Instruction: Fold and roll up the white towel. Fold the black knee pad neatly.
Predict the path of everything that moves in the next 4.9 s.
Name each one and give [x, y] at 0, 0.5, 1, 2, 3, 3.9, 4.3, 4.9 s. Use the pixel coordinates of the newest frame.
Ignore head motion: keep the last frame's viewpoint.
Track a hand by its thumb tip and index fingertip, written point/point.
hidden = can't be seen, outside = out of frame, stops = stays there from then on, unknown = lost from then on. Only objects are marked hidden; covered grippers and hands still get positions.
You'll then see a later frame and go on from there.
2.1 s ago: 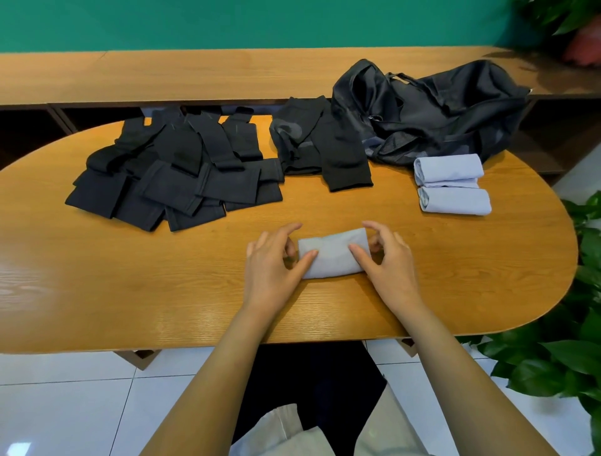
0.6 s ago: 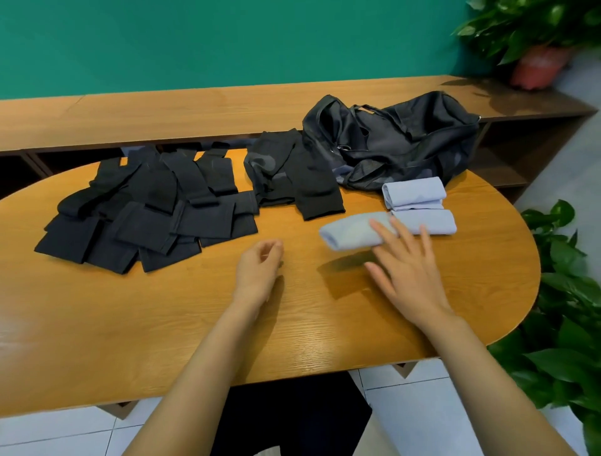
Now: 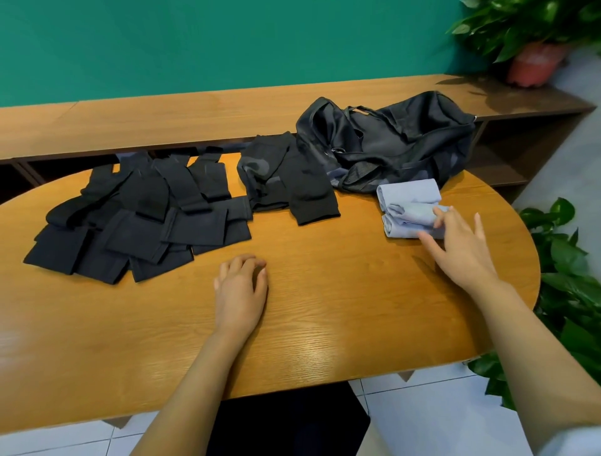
rolled white towel: [420, 214] [429, 216] [465, 214] [459, 214] stops
rolled white towel: [411, 229] [429, 230] [464, 227] [454, 230] stops
rolled white towel: [408, 192] [409, 191] [440, 188] stops
black knee pad with gray ring: [308, 184] [308, 184] [308, 184] [308, 184] [298, 238] [303, 252] stops
left hand: [262, 267]/[263, 261] [262, 269]/[263, 260] [261, 271]/[263, 260] [255, 268]/[264, 264] [271, 277]/[277, 265] [278, 280]/[276, 271] [292, 288]/[287, 268] [287, 284]/[288, 274]
right hand: [420, 231]/[430, 226] [380, 204]/[387, 182] [416, 215]/[418, 199] [305, 228]/[311, 215] [307, 288]/[309, 261] [326, 270]/[327, 262] [312, 278]/[305, 274] [305, 287]/[306, 266]

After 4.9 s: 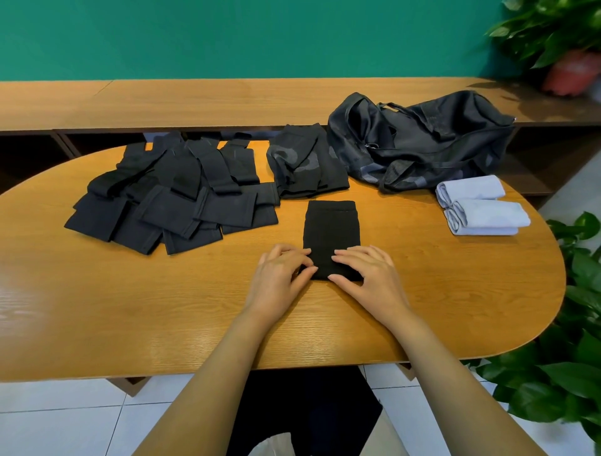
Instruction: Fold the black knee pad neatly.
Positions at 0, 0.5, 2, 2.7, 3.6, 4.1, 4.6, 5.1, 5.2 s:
black knee pad with gray ring: [332, 240] [328, 242] [328, 261] [324, 272] [327, 286] [325, 265] [391, 217] [417, 198] [417, 198]
left hand: [314, 268]/[314, 259] [317, 270]/[312, 263] [329, 296]/[326, 260] [320, 284]/[311, 261] [308, 275]/[294, 258] [315, 277]/[312, 262] [299, 261]/[287, 240] stops
right hand: [331, 273]/[332, 253] [329, 282]/[329, 255] [343, 277]/[343, 257] [338, 285]/[340, 260] [346, 275]/[351, 250] [336, 281]/[336, 262] [363, 234]/[373, 215] [394, 211]/[402, 197] [384, 207]/[392, 192]

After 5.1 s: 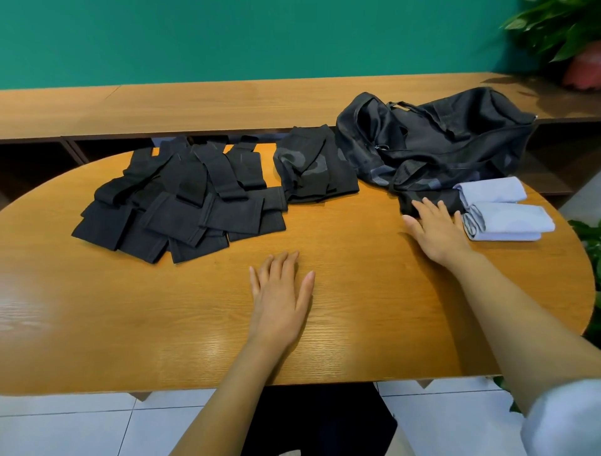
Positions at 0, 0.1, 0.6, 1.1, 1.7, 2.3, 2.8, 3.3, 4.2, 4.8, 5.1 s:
black knee pad with gray ring: [300, 153] [300, 153] [300, 153] [299, 178] [308, 242] [313, 246] [322, 255] [323, 262] [319, 257] [324, 264] [325, 271]
left hand: [310, 272]/[296, 250] [307, 271]/[294, 250] [300, 266]/[290, 251] [302, 267]/[291, 252] [301, 283]/[305, 270] [307, 288]/[305, 278] [304, 280]/[299, 287] [298, 290]/[302, 284] [316, 286]/[306, 272] [313, 283]/[299, 258] [311, 282]/[292, 251]
right hand: [406, 215]/[415, 201] [396, 212]/[404, 195] [284, 190]/[285, 180] [324, 183]/[313, 194] [332, 287]/[336, 263] [345, 289]/[340, 277] [350, 281]/[353, 264] [344, 284]/[353, 265] [333, 293]/[340, 274] [349, 279]/[358, 253] [349, 279]/[360, 254]

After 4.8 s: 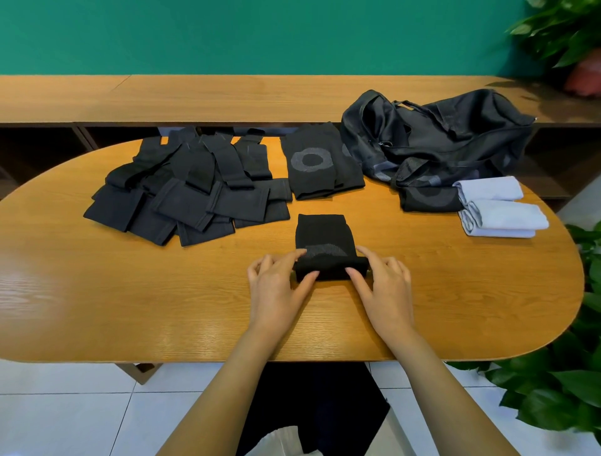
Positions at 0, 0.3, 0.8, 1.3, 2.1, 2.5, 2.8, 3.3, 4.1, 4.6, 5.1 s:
black knee pad with gray ring: [327, 250] [328, 257] [325, 256] [329, 253] [331, 255] [334, 274] [331, 274] [330, 266] [435, 222] stops
left hand: [315, 269]/[303, 245] [314, 267]/[296, 237] [308, 271]/[306, 258] [320, 278]/[312, 253] [307, 267]/[300, 259] [308, 267]/[300, 261] [310, 271]/[312, 263] [300, 263]/[297, 247] [296, 259]/[295, 249] [283, 231]/[280, 223] [282, 231]/[278, 224]
right hand: [350, 266]/[359, 242] [350, 266]/[361, 243] [334, 278]/[330, 263] [335, 276]/[335, 257] [354, 263]/[360, 249] [356, 263]/[367, 246] [348, 268]/[344, 258] [339, 274]/[337, 259] [411, 229]/[427, 217] [370, 226]/[377, 209] [310, 204]/[316, 196]

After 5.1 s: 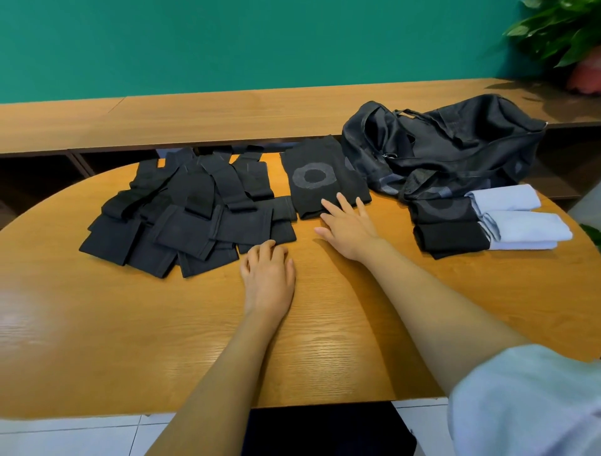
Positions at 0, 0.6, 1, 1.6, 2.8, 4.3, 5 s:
black knee pad with gray ring: [314, 177] [324, 230] [326, 235] [331, 247] [326, 253] [332, 260] [334, 272]
left hand: [288, 256]/[284, 247] [299, 272]/[304, 256] [308, 270]/[312, 258] [312, 272]/[307, 256] [320, 278]/[316, 262] [318, 282]/[312, 251] [319, 273]/[310, 245]
right hand: [316, 225]/[321, 214] [335, 283]/[329, 275] [351, 278]/[346, 263] [351, 270]/[358, 249] [336, 283]/[341, 256] [339, 280]/[344, 252] [347, 274]/[357, 241]

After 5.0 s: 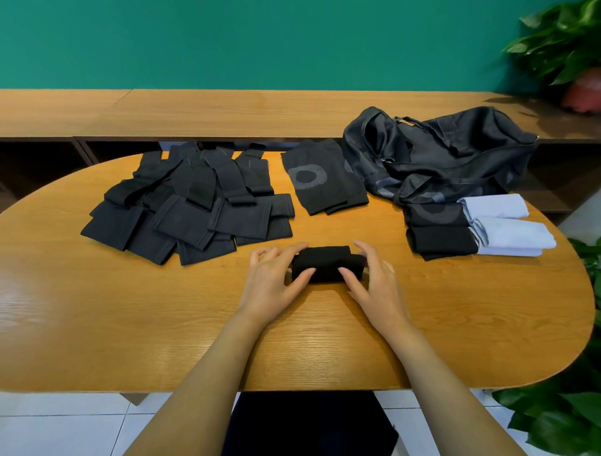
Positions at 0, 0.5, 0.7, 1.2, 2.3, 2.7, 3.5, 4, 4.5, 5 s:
black knee pad with gray ring: [328, 264] [333, 272] [326, 270] [305, 252] [440, 209] stops
black knee pad with gray ring: [312, 178] [312, 178] [312, 178] [312, 178] [312, 178] [312, 178] [311, 188] [315, 227] [319, 248] [322, 264]
left hand: [313, 266]/[306, 239] [315, 272]/[315, 261] [304, 260]/[296, 245] [298, 262]/[297, 228] [295, 244]/[289, 226] [296, 244]/[289, 227] [298, 241]/[288, 218] [302, 263]/[308, 253] [297, 295]/[299, 284] [296, 291]/[297, 285]
right hand: [340, 269]/[351, 238] [349, 266]/[350, 254] [342, 267]/[339, 268] [330, 283]/[322, 281] [422, 235]/[434, 222] [412, 225]/[421, 208] [307, 233]/[313, 224] [345, 277]/[347, 246] [351, 292]/[343, 278] [352, 284]/[354, 269]

